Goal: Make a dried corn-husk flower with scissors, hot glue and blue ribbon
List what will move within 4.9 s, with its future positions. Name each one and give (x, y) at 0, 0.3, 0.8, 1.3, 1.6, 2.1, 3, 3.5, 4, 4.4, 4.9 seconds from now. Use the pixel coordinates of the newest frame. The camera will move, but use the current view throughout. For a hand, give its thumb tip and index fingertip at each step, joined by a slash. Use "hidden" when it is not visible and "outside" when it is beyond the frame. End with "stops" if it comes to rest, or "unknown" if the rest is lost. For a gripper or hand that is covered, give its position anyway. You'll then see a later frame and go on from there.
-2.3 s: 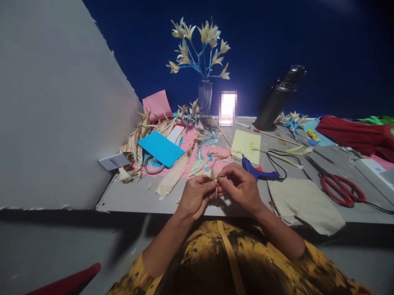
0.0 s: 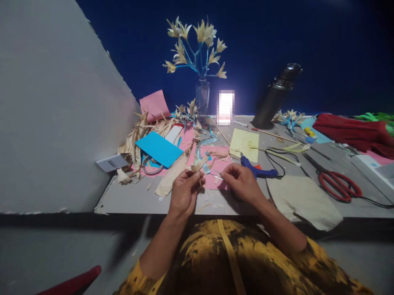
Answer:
small corn-husk flower: (198, 168) (195, 168) (198, 170) (206, 171) (203, 168) (202, 167) (172, 166) (190, 173) (197, 163) (200, 151) (210, 149)
small black scissors: (219, 176) (219, 176) (219, 176) (219, 176) (219, 176) (229, 184) (220, 170) (209, 170) (226, 193) (224, 197) (240, 160)
left hand: (204, 173)/(198, 174) (199, 174)/(194, 175) (204, 176)/(200, 176) (210, 173)/(204, 174) (207, 173)/(200, 176) (204, 172)/(198, 174) (178, 166)/(170, 168) (194, 175)/(189, 175) (198, 167)/(193, 167) (207, 155)/(202, 156) (216, 151)/(207, 154)
right hand: (220, 174)/(224, 179) (221, 177)/(219, 177) (216, 178)/(215, 181) (210, 179)/(214, 179) (224, 178)/(224, 181) (242, 186)/(244, 188) (241, 173)/(225, 182) (227, 194)/(215, 180) (235, 196)/(213, 185) (238, 204)/(218, 198) (231, 169)/(230, 178)

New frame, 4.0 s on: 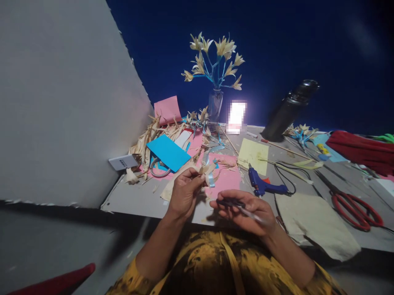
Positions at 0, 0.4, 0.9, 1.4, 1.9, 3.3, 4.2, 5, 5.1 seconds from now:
small corn-husk flower: (207, 171) (211, 160) (221, 158) (226, 164) (228, 164) (219, 159) (220, 160) (222, 165) (223, 166)
small black scissors: (238, 207) (235, 212) (252, 173) (253, 157) (257, 157) (230, 182) (231, 182) (230, 183) (229, 184)
left hand: (208, 176)/(202, 174) (219, 165)/(212, 164) (227, 161)/(217, 163) (230, 166)/(222, 167) (233, 168)/(226, 169) (219, 160)/(213, 164) (222, 161)/(214, 166) (228, 170)/(218, 172) (228, 170)/(220, 173)
right hand: (244, 210)/(221, 196) (248, 220)/(226, 210) (241, 181)/(238, 189) (232, 167)/(236, 166) (235, 162)/(239, 162) (222, 190)/(227, 200) (222, 190)/(228, 202) (232, 190)/(235, 188) (232, 192)/(233, 188)

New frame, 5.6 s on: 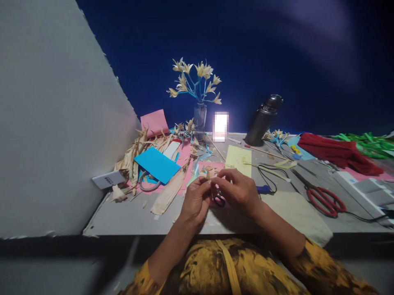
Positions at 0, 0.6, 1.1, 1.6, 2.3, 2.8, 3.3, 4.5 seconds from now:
small corn-husk flower: (211, 175) (217, 182) (220, 181) (219, 185) (221, 188) (223, 192) stops
left hand: (215, 181)/(210, 181) (222, 186)/(216, 187) (226, 188)/(222, 187) (226, 189)/(222, 191) (230, 197)/(226, 197) (225, 194)/(219, 194) (224, 197)/(220, 198) (226, 191)/(221, 192)
right hand: (220, 184)/(213, 183) (228, 184)/(227, 186) (230, 183)/(225, 186) (229, 184)/(224, 185) (229, 188)/(226, 190) (229, 188)/(228, 186) (227, 188)/(227, 195) (227, 191)/(231, 197)

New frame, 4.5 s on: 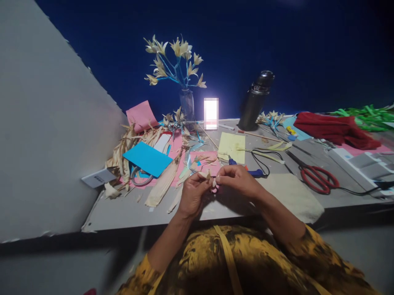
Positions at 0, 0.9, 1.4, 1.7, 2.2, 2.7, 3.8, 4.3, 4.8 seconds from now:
small corn-husk flower: (212, 180) (207, 181) (207, 160) (219, 150) (223, 152) (223, 154) stops
blue hot glue gun: (248, 171) (248, 171) (238, 171) (239, 170) (243, 167) (248, 163) stops
left hand: (213, 179)/(209, 181) (209, 179)/(203, 180) (208, 157)/(202, 160) (221, 145)/(215, 149) (223, 145)/(217, 147) (223, 146)/(219, 148) stops
right hand: (214, 180)/(219, 185) (211, 191)/(215, 194) (248, 178)/(239, 169) (246, 176)/(240, 169) unknown

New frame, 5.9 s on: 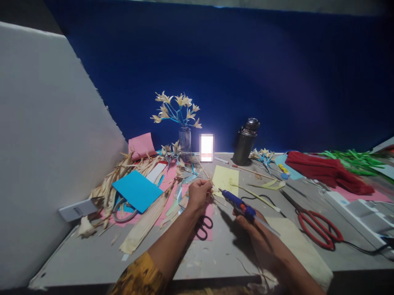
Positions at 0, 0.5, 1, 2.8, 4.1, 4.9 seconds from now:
small corn-husk flower: (214, 191) (214, 191) (214, 191) (215, 191) (225, 188) (225, 196)
blue hot glue gun: (239, 206) (239, 206) hidden (237, 211) (229, 215) (229, 215)
left hand: (214, 182)/(209, 185) (214, 182)/(209, 185) (214, 183)/(210, 185) (215, 189)/(211, 188) (225, 190)/(222, 190) (226, 199)/(224, 201)

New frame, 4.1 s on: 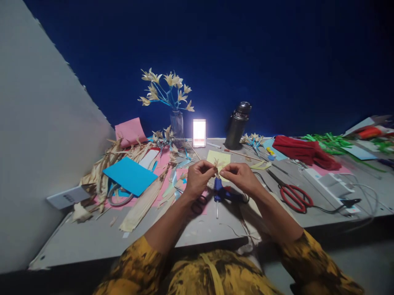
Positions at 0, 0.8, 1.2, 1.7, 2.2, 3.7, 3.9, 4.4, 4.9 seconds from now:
small corn-husk flower: (217, 168) (218, 174) (217, 175) (223, 177) (223, 177) (216, 174) (216, 174) stops
left hand: (217, 169)/(215, 170) (219, 177)/(217, 179) (217, 178)/(215, 180) (219, 179)/(218, 180) (218, 179)/(218, 179) (214, 175)/(212, 178) (211, 176)/(212, 178) stops
right hand: (220, 172)/(223, 178) (235, 164)/(235, 166) (231, 169)/(230, 171) (229, 173)/(227, 175) (228, 173)/(228, 176) (226, 170)/(226, 173) (224, 171)/(226, 173) (219, 171)/(219, 172) (215, 173)/(217, 173)

